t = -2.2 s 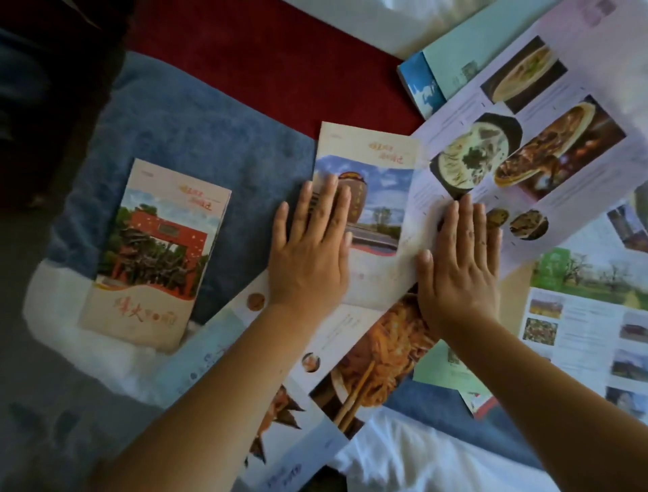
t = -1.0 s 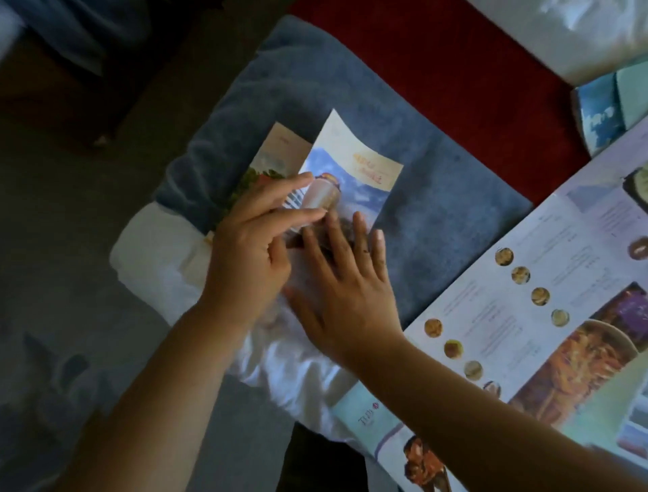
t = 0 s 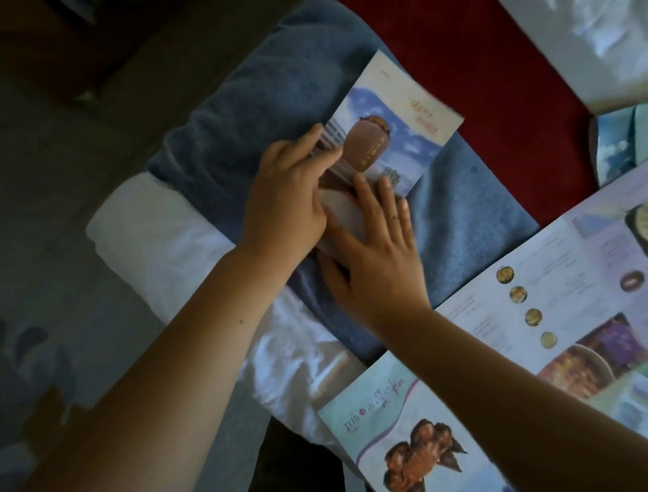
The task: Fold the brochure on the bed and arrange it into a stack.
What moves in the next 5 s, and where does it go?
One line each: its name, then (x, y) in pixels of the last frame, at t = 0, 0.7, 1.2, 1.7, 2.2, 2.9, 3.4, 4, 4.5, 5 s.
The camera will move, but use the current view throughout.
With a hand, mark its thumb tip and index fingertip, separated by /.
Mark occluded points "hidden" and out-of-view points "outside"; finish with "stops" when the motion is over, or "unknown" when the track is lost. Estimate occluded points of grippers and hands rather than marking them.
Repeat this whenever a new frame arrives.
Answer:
brochure with brown jar cover: (370, 157) (387, 151) (387, 150) (371, 150) stops
purple food brochure with crab cover: (537, 340) (537, 340) (537, 340) (579, 296) (596, 312) (623, 339) (611, 343) (602, 363) (598, 358) (616, 363)
left hand: (312, 181)/(334, 147) (373, 227)/(371, 140) (376, 215)/(373, 141) (508, 312)/(520, 250) (598, 374)/(609, 317) (643, 462)/(626, 420) (647, 302)/outside (621, 322)/outside (535, 281)/(556, 219) (564, 282)/(551, 212)
right hand: (321, 248)/(324, 200) (397, 187)/(406, 150) (390, 184)/(394, 138) (548, 274)/(566, 228) outside outside outside (634, 384)/outside (616, 379)/outside (582, 348)/(644, 316)

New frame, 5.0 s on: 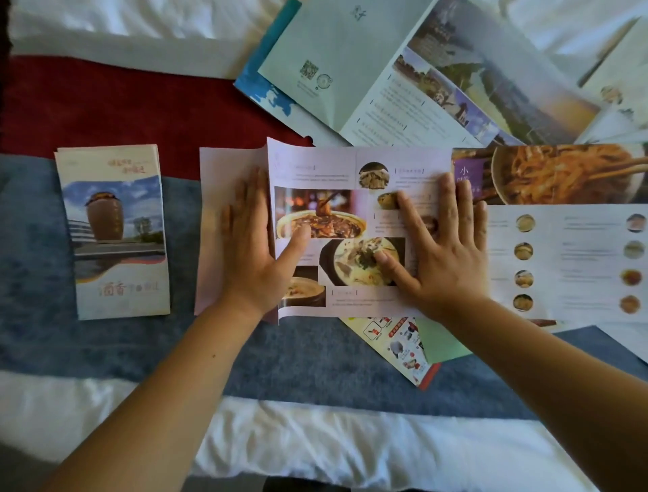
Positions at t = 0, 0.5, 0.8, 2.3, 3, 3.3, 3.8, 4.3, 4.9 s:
purple food brochure with crab cover: (435, 235) (479, 233) (542, 238) (475, 261) (422, 250) (425, 246) (452, 244) (486, 247) (492, 244)
left hand: (303, 223)/(265, 174) (347, 223)/(321, 166) (379, 225)/(353, 166) (334, 261)/(314, 210) (341, 262)/(291, 197) (379, 258)/(316, 196) (411, 254)/(348, 193) (464, 257)/(404, 192) (471, 256)/(434, 199)
right hand: (384, 250)/(410, 189) (427, 245)/(436, 196) (514, 255)/(533, 201) (468, 282)/(488, 223) (400, 271)/(418, 213) (408, 256)/(417, 203) (498, 245)/(513, 203) (497, 244)/(513, 201) (504, 245)/(514, 201)

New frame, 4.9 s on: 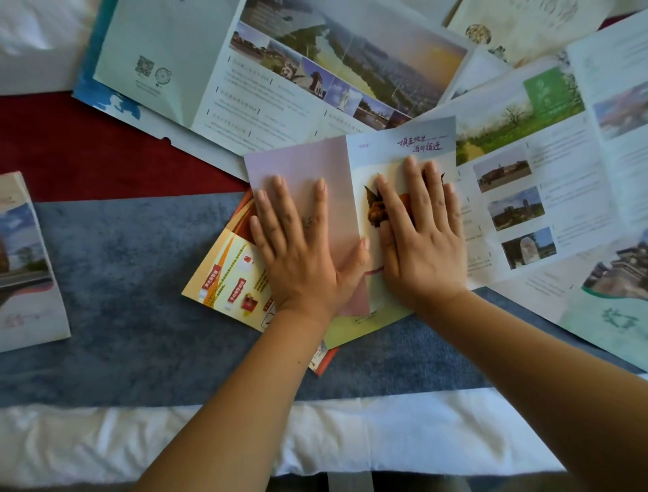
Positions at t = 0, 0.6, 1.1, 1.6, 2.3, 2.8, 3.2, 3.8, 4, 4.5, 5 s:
purple food brochure with crab cover: (356, 223) (361, 221) (297, 232) (210, 248) (210, 246) (63, 247) (43, 246) (42, 243) (40, 252) (63, 248) (47, 248)
left hand: (360, 235)/(311, 182) (366, 238)/(312, 182) (251, 248)/(252, 216) (164, 276)/(140, 241) (173, 278)/(164, 246) outside outside (4, 295)/outside (65, 327)/outside (78, 303)/(35, 257) (66, 301)/(18, 255)
right hand: (387, 219)/(391, 171) (379, 220)/(383, 173) (273, 241)/(278, 188) (207, 275)/(196, 230) (205, 275)/(195, 229) (52, 297)/(37, 246) (28, 298)/(17, 247) (15, 288)/(3, 235) (31, 283)/outside (54, 279)/outside (34, 275)/outside

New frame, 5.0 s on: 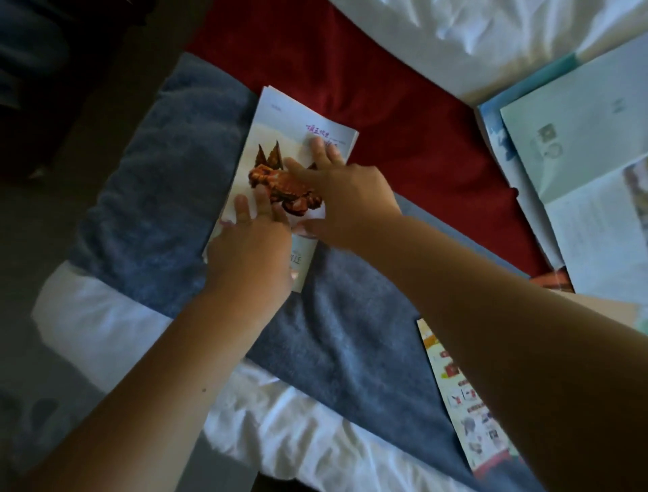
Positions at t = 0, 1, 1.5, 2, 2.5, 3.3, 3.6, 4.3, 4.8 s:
purple food brochure with crab cover: (283, 188) (262, 184) stops
green and tan brochure with blossom cover: hidden (600, 361) (553, 356) (512, 332) (485, 319) (484, 317) (481, 317) (494, 313) (499, 313)
left hand: (296, 260)/(285, 189) (645, 411)/(637, 350) (617, 362)/(635, 312) (516, 325)/(526, 272) (477, 302)/(452, 233) (436, 300)/(431, 245) (433, 297)/(428, 245) (474, 316)/(456, 256) (469, 322)/(455, 260)
right hand: (293, 220)/(280, 148) outside (639, 427)/outside (568, 390)/(595, 345) (522, 365)/(558, 321) (486, 338)/(511, 290) (476, 335)/(497, 290) (461, 331)/(476, 285) (577, 363)/(615, 322)

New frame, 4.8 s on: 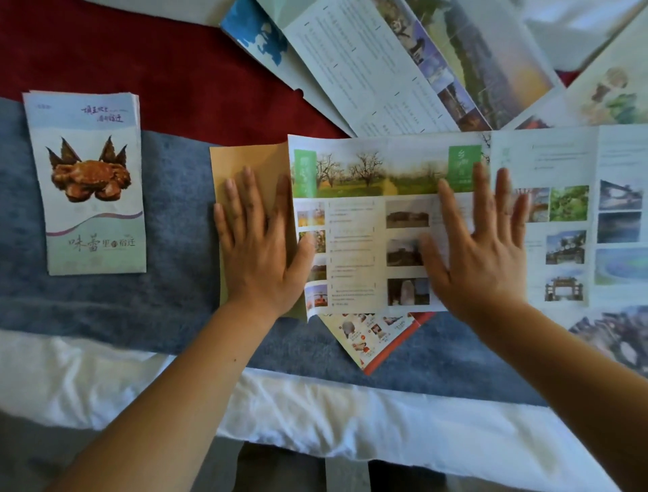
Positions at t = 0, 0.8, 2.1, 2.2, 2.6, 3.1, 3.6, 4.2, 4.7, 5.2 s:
green and tan brochure with blossom cover: (446, 223) (530, 217) (461, 239) (440, 241) (403, 235) (406, 229) (413, 231) (442, 231) (446, 228) (447, 225)
left hand: (309, 231)/(278, 179) (415, 223)/(380, 166) (347, 234)/(321, 178) (329, 237)/(301, 183) (305, 235)/(262, 180) (348, 242)/(312, 179) (357, 238)/(317, 179) (428, 241)/(387, 180) (448, 232)/(401, 176) (448, 227)/(411, 179)
right hand: (426, 229)/(452, 175) (449, 230)/(470, 179) (414, 263)/(427, 209) (409, 265)/(426, 209) (380, 259)/(401, 202) (355, 249)/(364, 198) (468, 244)/(483, 194) (463, 245)/(479, 197) (464, 243)/(478, 198) (470, 238)/(479, 195)

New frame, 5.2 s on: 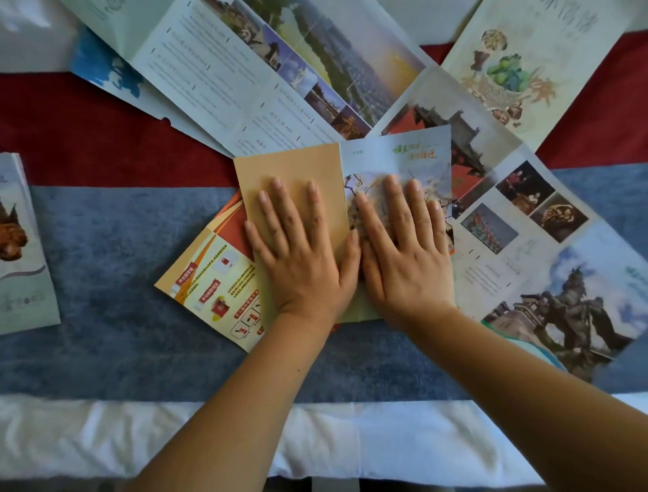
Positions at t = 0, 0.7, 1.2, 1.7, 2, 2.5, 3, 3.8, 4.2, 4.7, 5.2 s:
green and tan brochure with blossom cover: (346, 228) (268, 246) (261, 244) (262, 241) (246, 243) (237, 247) (177, 253) (133, 252) (114, 251) outside outside
left hand: (349, 229)/(303, 186) (251, 239)/(223, 197) (244, 242)/(214, 192) (240, 226)/(212, 175) (240, 236)/(220, 181) (226, 241)/(219, 202) (125, 246)/(132, 216) (118, 269)/(98, 232) (79, 268)/(60, 229) outside (2, 284)/outside
right hand: (369, 239)/(371, 191) (295, 270)/(296, 210) (285, 249)/(300, 198) (281, 230)/(298, 187) (252, 233)/(260, 181) (241, 238)/(242, 188) (178, 260)/(175, 205) (137, 270)/(122, 223) (119, 272)/(117, 221) (11, 263)/outside outside

